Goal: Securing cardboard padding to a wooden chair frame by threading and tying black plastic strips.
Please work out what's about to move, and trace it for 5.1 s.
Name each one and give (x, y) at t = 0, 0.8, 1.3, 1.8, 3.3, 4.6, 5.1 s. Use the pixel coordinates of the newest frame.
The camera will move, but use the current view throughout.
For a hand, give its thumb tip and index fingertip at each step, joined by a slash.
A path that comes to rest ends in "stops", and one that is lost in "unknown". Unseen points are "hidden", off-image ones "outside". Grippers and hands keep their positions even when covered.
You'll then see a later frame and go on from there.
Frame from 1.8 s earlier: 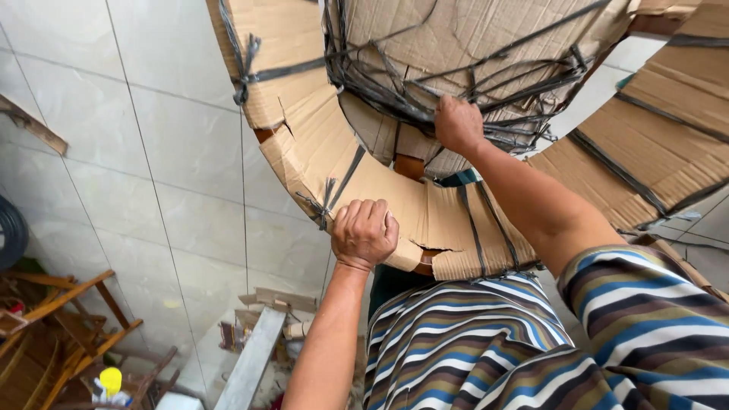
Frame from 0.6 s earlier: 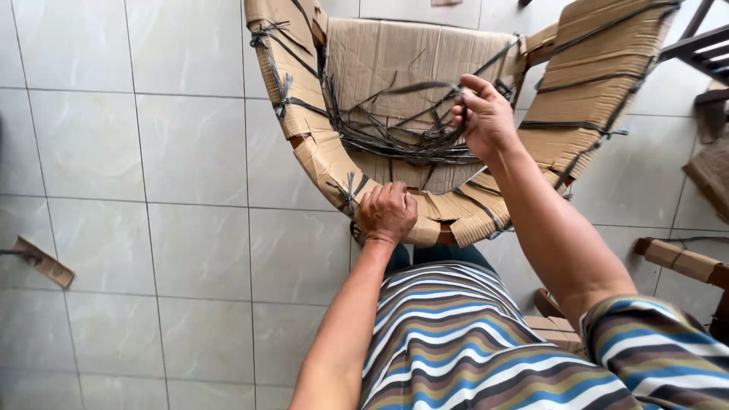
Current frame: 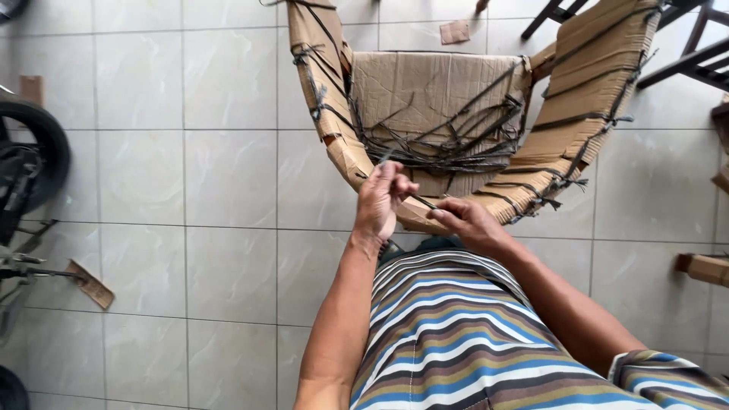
black plastic strip: (415, 196) (454, 165) (455, 170) (414, 137) (325, 167) (350, 145) (332, 154)
left hand: (388, 162)/(399, 167) (319, 188)/(342, 196) (417, 168)/(435, 179) (328, 180)/(347, 185) (292, 179)/(304, 181) (348, 144)/(351, 147) (334, 147)/(336, 166)
right hand: (433, 213)/(426, 214) (563, 129)/(563, 145) (439, 186)/(426, 170) (484, 128)/(480, 135) (406, 127)/(413, 137) (353, 149)/(357, 150) (336, 147)/(336, 146)

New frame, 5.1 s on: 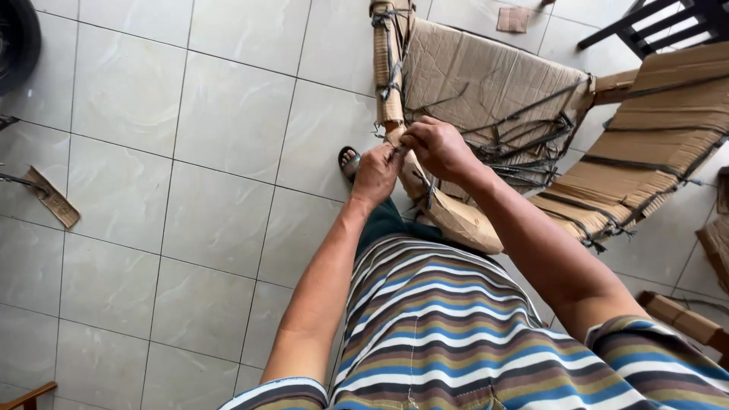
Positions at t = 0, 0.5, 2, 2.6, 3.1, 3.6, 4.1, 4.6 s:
black plastic strip: (400, 148) (409, 141) (397, 134) (400, 148) (403, 147) (409, 145) (402, 137) (400, 140)
left hand: (405, 142)/(399, 161) (406, 137)/(408, 147) (393, 120)/(391, 115) (400, 152)/(393, 160) (389, 157)/(385, 162) (413, 147)/(414, 144) (410, 144)/(410, 146) (396, 131)/(395, 128)
right hand: (407, 142)/(406, 139) (425, 129)/(428, 138) (402, 149)/(404, 151) (402, 149)/(403, 150) (424, 140)/(427, 144) (422, 145)/(423, 145) (409, 138)/(402, 135) (406, 144)/(405, 140)

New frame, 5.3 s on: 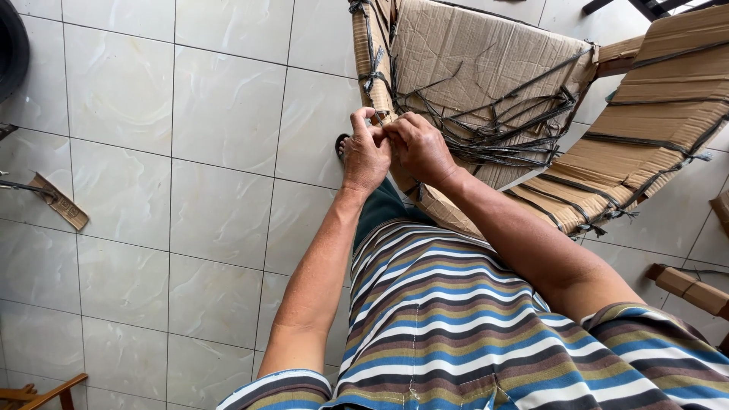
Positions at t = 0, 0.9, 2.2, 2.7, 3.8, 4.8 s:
cardboard-wrapped wooden chair: (490, 109) (490, 109) (504, 123) (514, 125) (503, 114) (489, 109)
left hand: (387, 142)/(374, 113) (381, 141)/(383, 140) (404, 133)/(368, 116) (387, 130)/(361, 111) (394, 130)/(365, 116) (397, 131)/(373, 120)
right hand: (391, 136)/(387, 131) (390, 137)/(392, 145) (491, 199)/(489, 194) (508, 204)/(511, 202) (517, 199)/(521, 202) (506, 202)/(507, 202)

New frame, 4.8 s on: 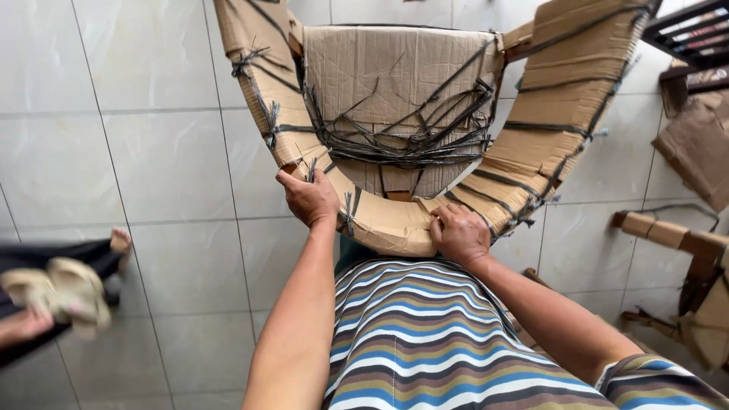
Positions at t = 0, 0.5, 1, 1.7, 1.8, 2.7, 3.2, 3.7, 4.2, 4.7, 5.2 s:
cardboard-wrapped wooden chair: (404, 128) (412, 125) (408, 119) (424, 121) (421, 124) (405, 127) stops
black plastic strip: hidden hidden (352, 103) (357, 124) (363, 136) (331, 230) (337, 237) (341, 258) (329, 230) (360, 197) (350, 96)
left hand: (314, 176)/(288, 171) (314, 175)/(287, 173) (311, 171)/(289, 171) (318, 172)/(293, 171) (317, 170)/(293, 171) (315, 249)/(333, 261) (284, 257)/(288, 257) (313, 250)/(328, 272) (253, 218)/(258, 223) (185, 230)/(198, 237) (202, 202)/(212, 208)
right hand: (434, 219)/(435, 217) (417, 152)/(414, 151) (376, 117)/(357, 112) (392, 139)/(373, 127) (393, 145)/(373, 131) (385, 234)/(352, 203) (396, 228)/(392, 198) (363, 253)/(353, 258) (398, 237)/(393, 245) (396, 216)/(387, 219) (370, 110)/(366, 110)

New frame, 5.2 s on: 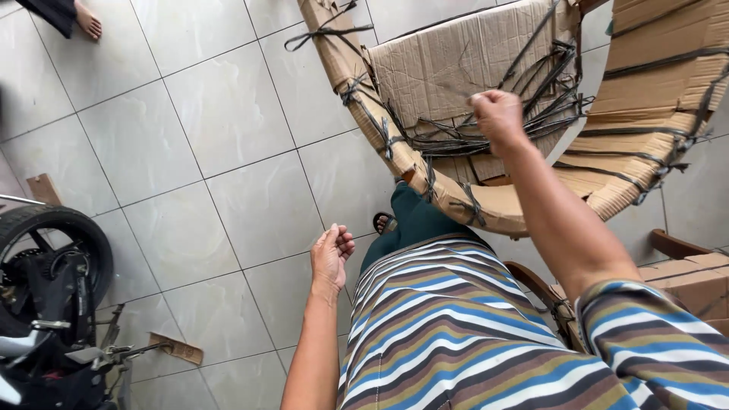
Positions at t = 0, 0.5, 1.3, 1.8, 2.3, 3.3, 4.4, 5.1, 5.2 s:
black plastic strip: (450, 91) (407, 123) (392, 117) (395, 131) (345, 124) (360, 115) (368, 117) (362, 117) (362, 118)
left hand: (336, 225)/(344, 229) (365, 155)/(370, 159) (353, 125)/(364, 125) (355, 155)/(367, 150) (329, 116)/(335, 121) (367, 121)/(375, 115) (367, 119)/(371, 124) (361, 121)/(367, 131) (358, 115)/(362, 127)
right hand: (473, 98)/(469, 99) (411, 121)/(409, 124) (398, 116)/(393, 120) (396, 124)/(391, 127) (417, 101)/(420, 107) (354, 113)/(366, 116) (372, 120)/(359, 96) (361, 116)/(366, 117) (364, 120)/(369, 121)

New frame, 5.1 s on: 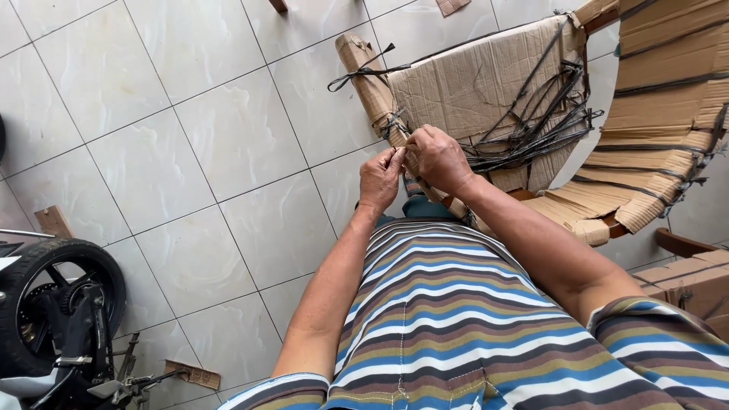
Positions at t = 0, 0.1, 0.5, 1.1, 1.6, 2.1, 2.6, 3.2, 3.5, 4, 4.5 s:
black plastic strip: (404, 146) (405, 147) (398, 153) (398, 159) (406, 157) (407, 152) (408, 145) stops
left hand: (402, 149)/(407, 158) (400, 145)/(403, 154) (396, 146)/(402, 157) (389, 150)/(390, 153) (406, 160)/(410, 165) (393, 162)/(393, 168) (409, 147)/(410, 146) (411, 151)/(410, 148) (408, 147)/(407, 146) (402, 143)/(402, 144) (400, 142)/(400, 142)
right hand: (406, 146)/(410, 147) (409, 150)/(413, 150) (401, 161)/(398, 154) (407, 168)/(410, 163) (404, 151)/(411, 153) (423, 142)/(433, 143) (411, 143)/(420, 145) (406, 141)/(401, 141) (410, 139)/(410, 143) (411, 143)/(413, 144) (412, 146)/(410, 143)

